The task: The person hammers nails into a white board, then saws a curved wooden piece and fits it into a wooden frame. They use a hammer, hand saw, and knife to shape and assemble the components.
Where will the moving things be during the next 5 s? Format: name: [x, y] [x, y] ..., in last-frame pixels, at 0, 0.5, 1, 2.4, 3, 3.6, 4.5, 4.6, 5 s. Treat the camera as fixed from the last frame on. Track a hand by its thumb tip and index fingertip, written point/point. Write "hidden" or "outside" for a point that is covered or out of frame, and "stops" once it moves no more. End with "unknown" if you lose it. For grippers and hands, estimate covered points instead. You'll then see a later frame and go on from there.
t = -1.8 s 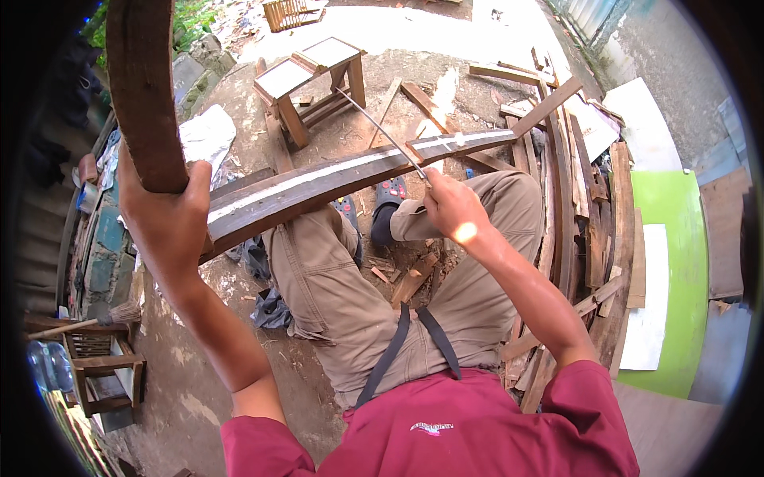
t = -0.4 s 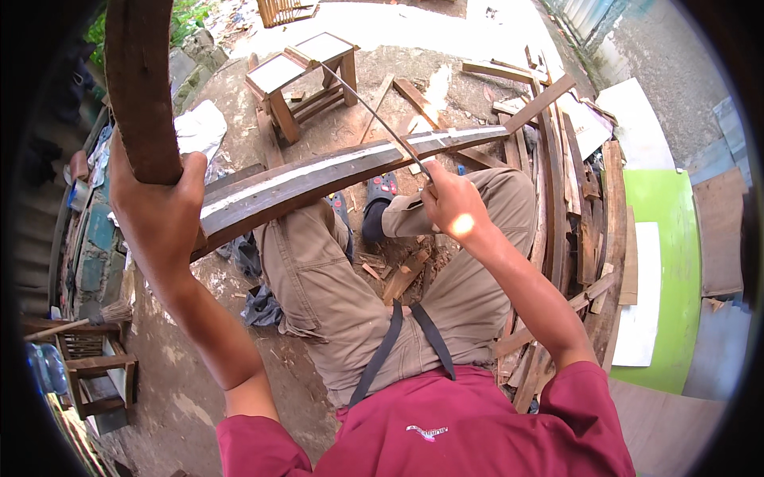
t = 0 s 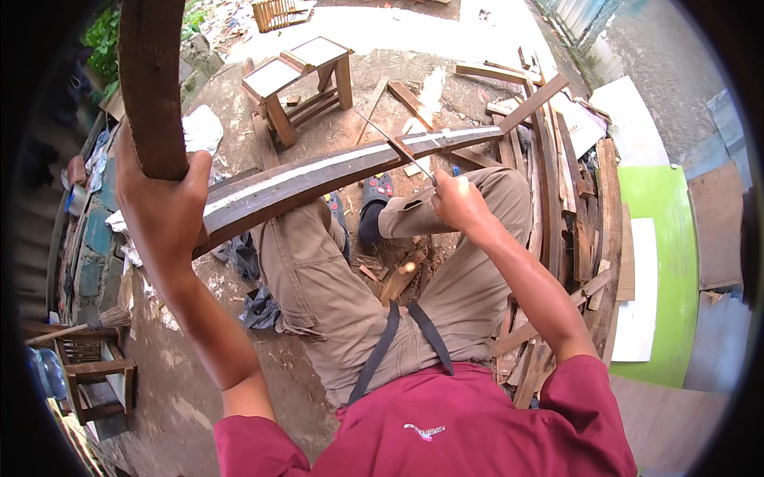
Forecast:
long knife with wooden handle: [415, 163] [415, 166] [400, 157] [402, 169] [415, 160] [404, 168] [404, 169] [404, 174] [417, 165]
left hand: [190, 152]/[158, 113] [186, 153]/[156, 113] [184, 152]/[154, 117] [143, 216]/[110, 198] [138, 206]/[108, 190] [136, 207]/[106, 190] [134, 199]/[108, 180] stops
right hand: [436, 194]/[440, 186] [433, 193]/[437, 185] [426, 194]/[434, 187] [407, 172]/[409, 187] [414, 167]/[410, 181] [405, 175]/[408, 191] [407, 178]/[409, 197] stops

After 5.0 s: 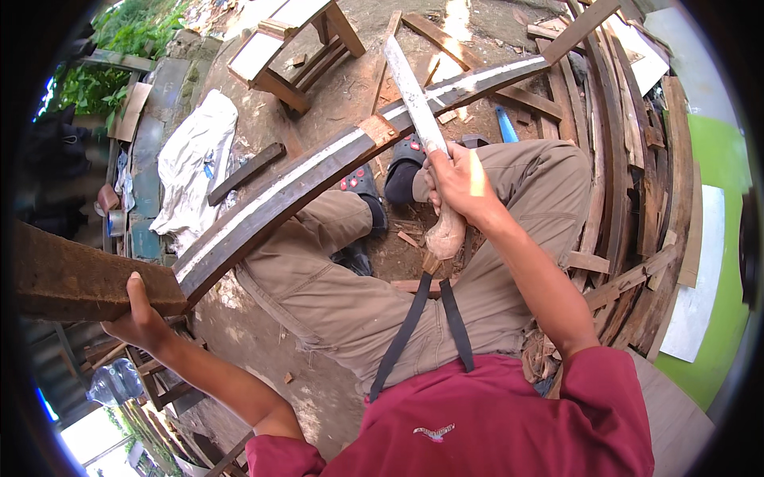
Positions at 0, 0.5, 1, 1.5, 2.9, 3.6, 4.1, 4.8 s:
long knife with wooden handle: [430, 134] [405, 158] [406, 167] [407, 165] [427, 150] [424, 152] [434, 135] [411, 145]
left hand: [130, 273]/[109, 265] [129, 274]/[108, 267] [130, 278]/[108, 271] [129, 275]/[112, 269] [129, 278]/[111, 272] [131, 287]/[111, 278] [132, 286]/[110, 278] [136, 292]/[112, 286]
right hand: [420, 157]/[423, 178] [409, 170]/[413, 188] [411, 180]/[419, 198] [418, 184]/[426, 203] [426, 169]/[428, 190] [422, 180]/[422, 200] [431, 149]/[430, 168] [402, 175]/[409, 196]

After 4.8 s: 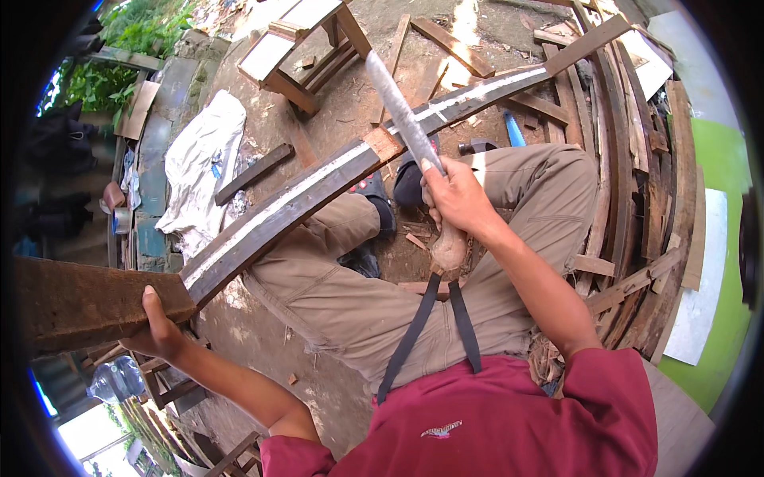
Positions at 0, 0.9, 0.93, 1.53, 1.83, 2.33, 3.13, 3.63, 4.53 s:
dark wooden frame with white stripe: [331, 179] [314, 196] [311, 196] [282, 236] [277, 248] [272, 253] [263, 270] [263, 263] [293, 241]
long knife with wooden handle: [421, 149] [403, 155] [406, 149] [414, 132] [409, 133] [413, 125] [399, 131] [400, 125] [425, 134]
left hand: [144, 289]/[119, 283] [132, 278]/[101, 258] [130, 275]/[96, 253] [116, 265]/[85, 251] [117, 273]/[72, 259] [126, 270]/[78, 253] [124, 283]/[70, 265] [123, 286]/[70, 268] [134, 265]/[85, 248]
right hand: [412, 178]/[419, 199] [437, 194]/[429, 165] [439, 192]/[431, 163] [446, 178]/[445, 156] [443, 177]/[443, 158] [447, 166]/[448, 148] [435, 175]/[439, 160] [434, 168]/[439, 158] [452, 169]/[460, 167]

